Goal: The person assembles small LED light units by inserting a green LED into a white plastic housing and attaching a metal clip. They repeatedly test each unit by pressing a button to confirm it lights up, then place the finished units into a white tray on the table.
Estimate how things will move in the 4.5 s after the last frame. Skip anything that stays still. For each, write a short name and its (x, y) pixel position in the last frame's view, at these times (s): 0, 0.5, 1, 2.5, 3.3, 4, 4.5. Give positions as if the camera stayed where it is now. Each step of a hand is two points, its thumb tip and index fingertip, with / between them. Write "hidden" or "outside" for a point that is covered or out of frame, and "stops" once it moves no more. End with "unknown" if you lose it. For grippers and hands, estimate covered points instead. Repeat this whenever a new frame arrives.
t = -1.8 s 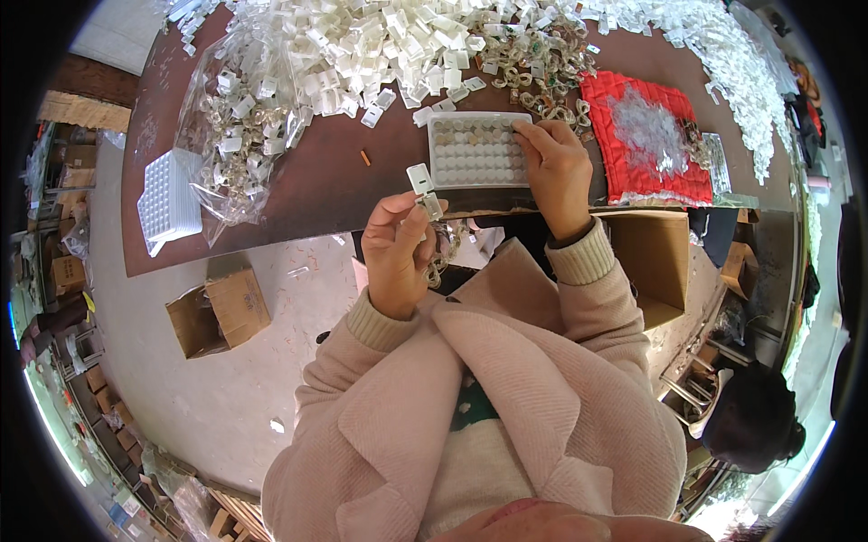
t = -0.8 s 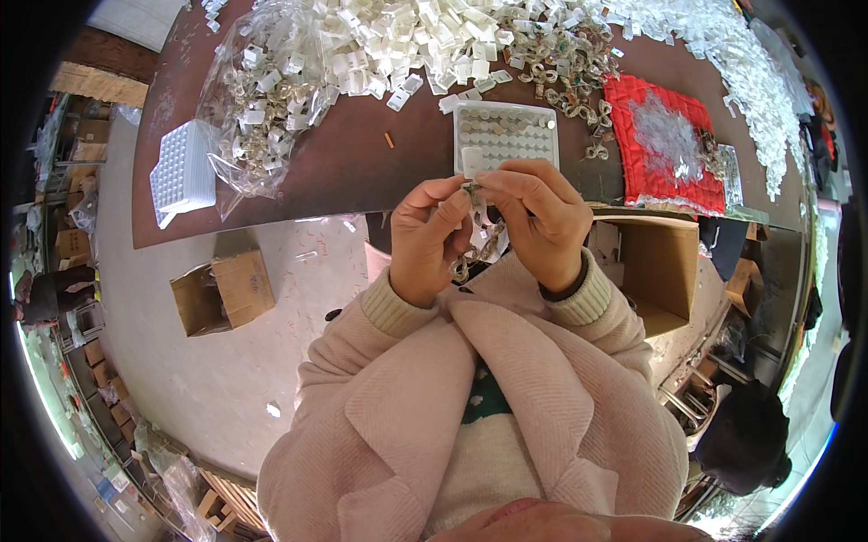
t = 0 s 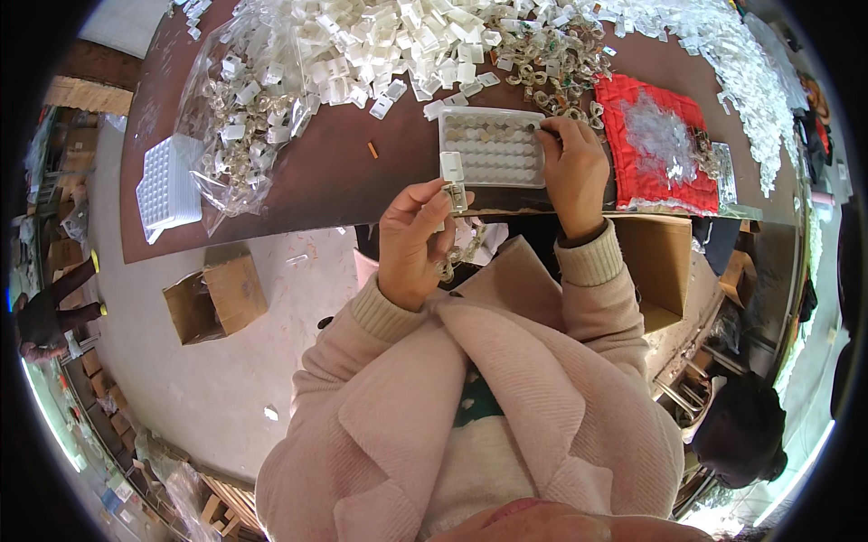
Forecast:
white battery housing with LED wire: (454, 182) (452, 194) (456, 202) (460, 214) (480, 223) (445, 212) hidden
left hand: (436, 197)/(445, 182) (438, 205)/(443, 194) (434, 212)/(448, 198) (438, 204)/(459, 203) (457, 222)/(467, 205) (424, 204)/(419, 188) (348, 137)/(340, 124)
right hand: (544, 133)/(547, 125) (473, 201)/(468, 193) (472, 195)/(466, 176) (635, 164)/(637, 160) (501, 214)/(500, 204) (501, 218)/(498, 198) (592, 164)/(595, 153)

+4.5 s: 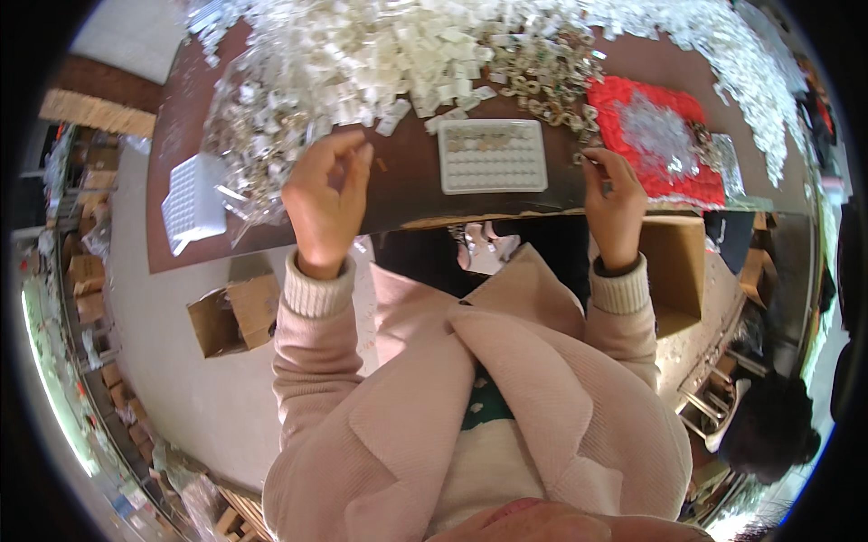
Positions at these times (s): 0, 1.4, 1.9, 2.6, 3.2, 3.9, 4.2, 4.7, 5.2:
white hinged plastic housing: hidden (444, 152) (456, 192) (443, 189) (461, 199) (458, 226) (446, 216) (437, 224) (432, 217)
coiled LED wire with circuit board: hidden hidden hidden (578, 108) (579, 130) (483, 217) (481, 226) (473, 245) (459, 234)
left hand: (357, 152)/(349, 141) (435, 167)/(434, 161) (466, 206)/(458, 171) (446, 204)/(451, 187) (459, 217)/(470, 193) (459, 248)/(466, 220) (451, 238)/(451, 212) (449, 247)/(435, 227) (442, 239)/(420, 227)
right hand: (589, 165)/(590, 154) (567, 173)/(573, 143) (500, 201)/(509, 177) (585, 95)/(589, 91) (582, 131)/(585, 111) (494, 227)/(492, 209) (498, 228)/(493, 215) (475, 251)/(466, 230) (464, 241)/(466, 223)

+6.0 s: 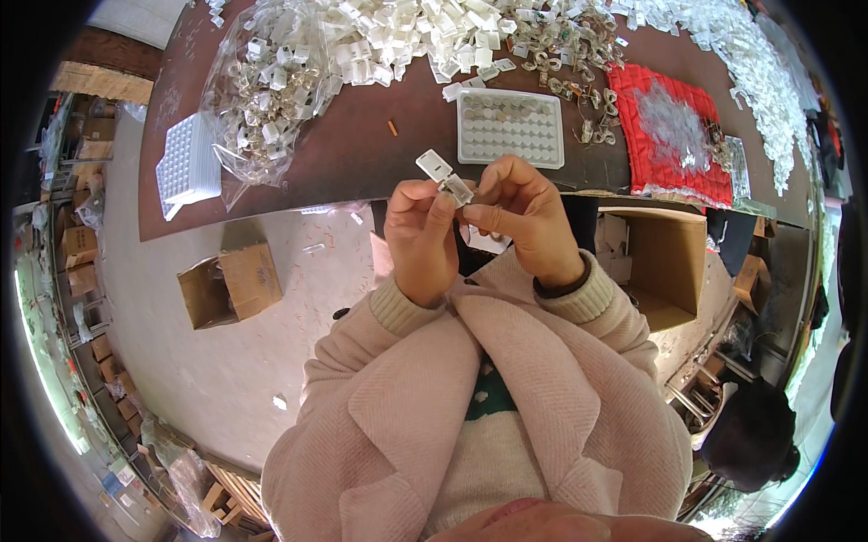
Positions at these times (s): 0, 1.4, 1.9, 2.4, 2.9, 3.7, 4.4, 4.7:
white hinged plastic housing: (445, 178) (438, 159) (444, 164) (439, 161) (450, 165) (436, 163) (456, 176) (466, 188)
coiled LED wire with circuit board: (486, 230) (462, 206) (463, 224) (450, 218) (455, 222) (452, 221) (468, 235) (460, 242)
left hand: (442, 200)/(431, 185) (430, 183)/(426, 167) (435, 183)/(436, 172) (427, 179)/(430, 170) (432, 180)/(437, 170) (426, 179)/(430, 170) (435, 187)/(446, 180) (442, 189)/(460, 184)
right hand: (468, 211)/(482, 191) (471, 170)/(463, 154) (470, 189)/(448, 161) (459, 176)/(450, 144) (462, 171)/(464, 139) (459, 170)/(450, 159) (483, 176)/(472, 154) (477, 179)/(476, 163)

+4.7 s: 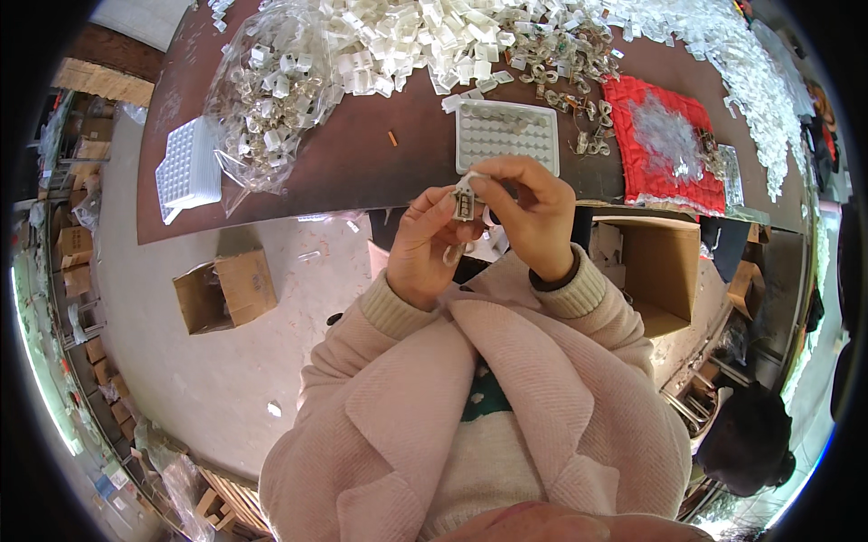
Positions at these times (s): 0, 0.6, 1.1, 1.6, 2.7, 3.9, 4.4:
white hinged plastic housing: (464, 198) (446, 196) (465, 197) (492, 205) (497, 217) (443, 210) (439, 211)
coiled LED wire with circuit board: (458, 251) (464, 251) (478, 241) (496, 248) (496, 253) hidden hidden
coiled LED wire with circuit board: hidden hidden hidden hidden hidden (496, 207) (537, 180)
left hand: (441, 199)/(458, 194) (418, 196)/(450, 183) (440, 184)/(467, 194) (468, 199)/(483, 191) (477, 208)/(485, 192) (485, 200)/(487, 185) (441, 119)/(440, 105)
right hand: (475, 190)/(474, 174) (466, 212)/(459, 198) (636, 166)/(640, 151) (598, 176)/(597, 169) (530, 194)/(532, 179) (512, 214)/(508, 191) (549, 184)/(550, 173)

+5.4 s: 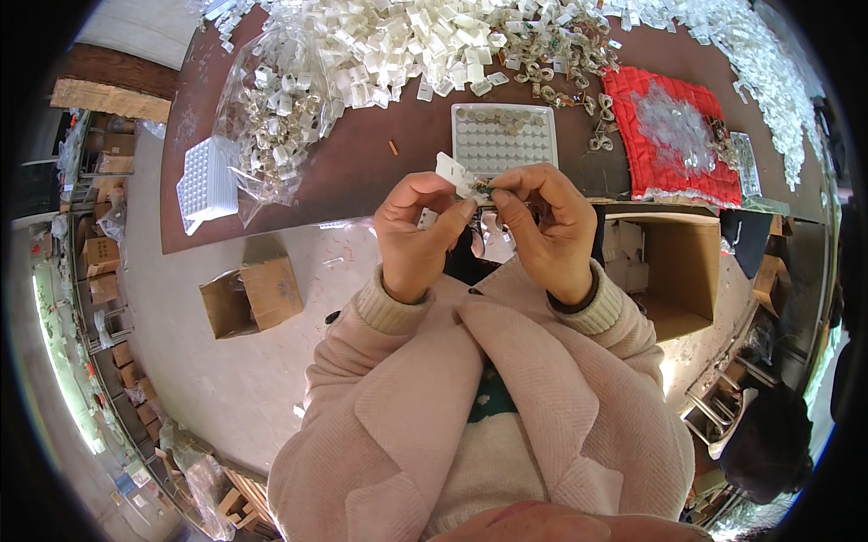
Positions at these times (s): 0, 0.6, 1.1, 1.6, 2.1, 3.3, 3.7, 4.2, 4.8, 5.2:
white hinged plastic housing: (458, 178) (447, 186) (448, 180) (442, 178) (439, 167) (464, 172) (458, 168) (461, 167) (451, 178) (467, 187)
coiled LED wire with circuit board: (483, 194) (471, 213) (469, 223) (458, 223) (460, 223) (474, 232) (476, 222) (480, 224) (467, 238) (471, 248)
left hand: (466, 209)/(448, 187) (460, 213)/(440, 198) (458, 210)/(437, 191) (440, 202)/(432, 194) (430, 185)/(426, 174) (452, 192)/(452, 179) (446, 184)/(446, 172) (447, 184)/(452, 173) (437, 187)/(447, 179) (447, 201)/(455, 190)
right hand: (497, 197)/(498, 185) (481, 220)/(475, 199) (477, 216)/(480, 198) (466, 220)/(460, 193) (522, 133)/(514, 121) (491, 184)/(473, 167) (532, 139)/(524, 121) (514, 153)/(511, 143) (470, 205)/(461, 183) (477, 167)/(468, 159)

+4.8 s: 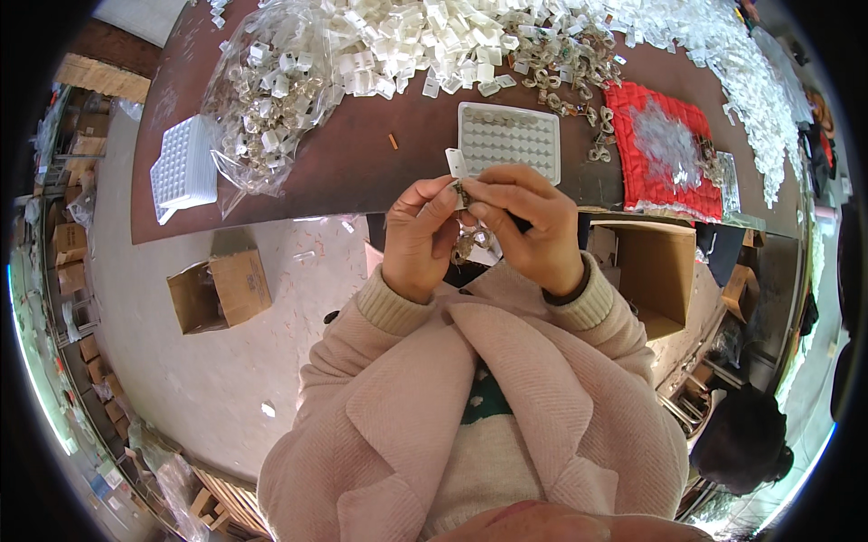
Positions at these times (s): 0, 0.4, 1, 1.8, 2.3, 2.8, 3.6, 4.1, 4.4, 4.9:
white hinged plastic housing: (458, 179) (474, 189) (459, 195) (495, 206) (493, 205) (498, 213) (496, 216) (470, 222) (476, 224) (451, 229)
coiled LED wire with circuit board: (471, 241) (474, 252) (473, 257) (502, 256) (496, 251) (502, 252) (499, 252) (476, 265) (482, 262) hidden
coiled LED wire with circuit board: hidden hidden hidden hidden hidden hidden (609, 153) (597, 143) (610, 153) (510, 210)
left hand: (442, 187)/(452, 179) (454, 202)/(462, 192) (441, 186)/(464, 179) (476, 195)/(492, 193) (477, 194)/(492, 192) (482, 208)/(488, 196) (485, 215)/(488, 201) (466, 197)/(480, 200) (481, 203)/(492, 202) (492, 218)/(492, 194)
right hand: (477, 208)/(471, 185) (486, 170)/(476, 160) (477, 213)/(474, 201) (579, 189)/(581, 176) (649, 172)/(650, 163) (520, 218)/(513, 196) (517, 221)/(519, 210) (588, 145)/(601, 134) (609, 138)/(618, 122) (509, 217)/(515, 189)

